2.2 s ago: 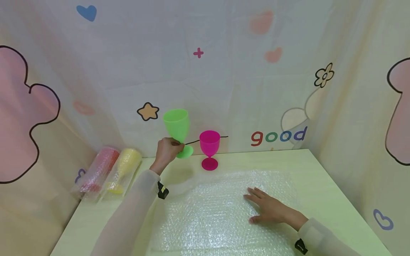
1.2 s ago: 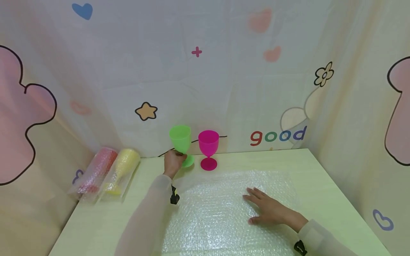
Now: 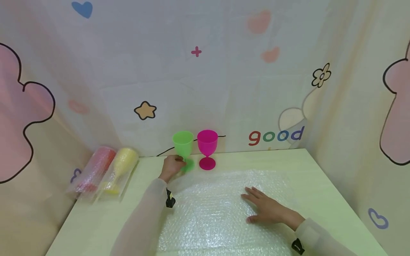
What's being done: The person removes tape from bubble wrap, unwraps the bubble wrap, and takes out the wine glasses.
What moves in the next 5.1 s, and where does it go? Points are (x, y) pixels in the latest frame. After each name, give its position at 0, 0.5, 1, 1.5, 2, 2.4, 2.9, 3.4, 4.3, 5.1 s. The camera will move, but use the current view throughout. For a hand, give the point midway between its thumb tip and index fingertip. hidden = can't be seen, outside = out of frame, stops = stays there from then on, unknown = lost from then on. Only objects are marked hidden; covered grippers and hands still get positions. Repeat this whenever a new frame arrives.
yellow plastic wine glass: (120, 169) (120, 169) (120, 169) (120, 169) (123, 168) (123, 168) (123, 168) (120, 165) (136, 162) (180, 181)
clear bubble wrap sheet: (119, 174) (119, 174) (119, 174) (119, 174) (120, 173) (121, 173) (121, 173) (118, 171) (134, 169) (178, 190)
left hand: (188, 160) (179, 160) (164, 162) (135, 164) (128, 166) (130, 167) (127, 168) (122, 165) (137, 167) (174, 181)

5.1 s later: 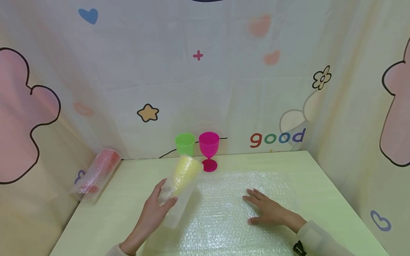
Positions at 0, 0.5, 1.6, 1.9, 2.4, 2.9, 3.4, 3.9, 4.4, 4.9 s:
yellow plastic wine glass: (182, 182) (194, 185) (214, 199) (214, 199) (215, 200) (216, 200) (218, 200) stops
clear bubble wrap sheet: (180, 191) (194, 193) (215, 205) (216, 206) (217, 208) (217, 209) (219, 209) (219, 210) stops
left hand: (176, 182) (190, 187) (210, 199) (211, 201) (214, 201) (217, 205) (219, 205) (219, 202) (220, 202) (222, 203)

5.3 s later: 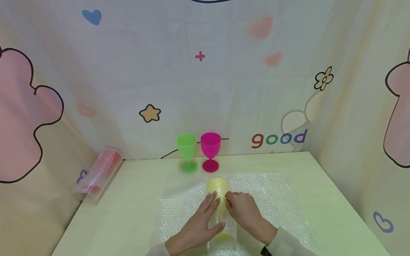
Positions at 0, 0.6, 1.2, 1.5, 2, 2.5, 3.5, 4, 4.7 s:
clear bubble wrap sheet: (222, 213) (222, 213) (223, 213) (225, 213) (226, 215) (229, 216) (230, 215) (232, 215) (235, 213)
right hand: (229, 194) (230, 195) (231, 190) (232, 190) (232, 191) (236, 191) (240, 195) (232, 190) (234, 182)

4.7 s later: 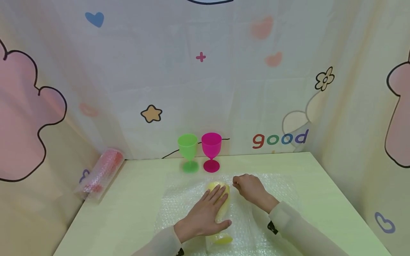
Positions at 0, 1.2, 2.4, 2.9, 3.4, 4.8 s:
yellow plastic wine glass: (222, 207) (217, 207) (208, 206) (201, 206) (196, 206) (188, 206)
clear bubble wrap sheet: (235, 213) (234, 213) (233, 214) (228, 215) (225, 215) (225, 213)
left hand: (230, 201) (230, 201) (213, 200) (201, 201) (190, 202) (182, 206)
right hand: (234, 182) (230, 177) (229, 207) (229, 208) unknown

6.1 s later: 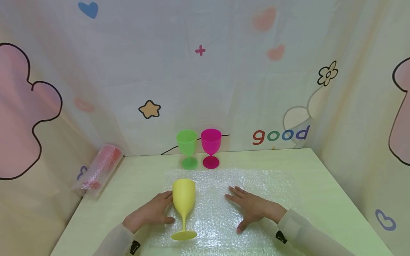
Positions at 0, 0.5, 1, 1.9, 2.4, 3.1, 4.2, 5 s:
yellow plastic wine glass: (184, 204) (184, 204) (184, 203) (182, 200) (176, 188) (163, 165) (157, 143) (157, 147)
left hand: (180, 202) (177, 206) (186, 216) (185, 216) (180, 205) (170, 180) (167, 154) (167, 156)

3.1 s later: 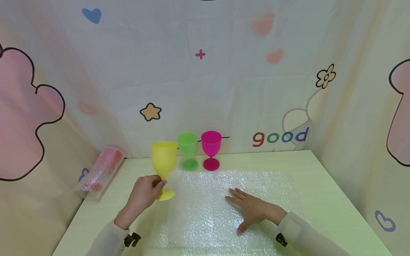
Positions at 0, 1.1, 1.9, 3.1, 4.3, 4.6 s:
yellow plastic wine glass: (164, 166) (158, 145) (158, 149) (166, 150) stops
left hand: (170, 181) (167, 156) (167, 158) (172, 160) (151, 170) (140, 168)

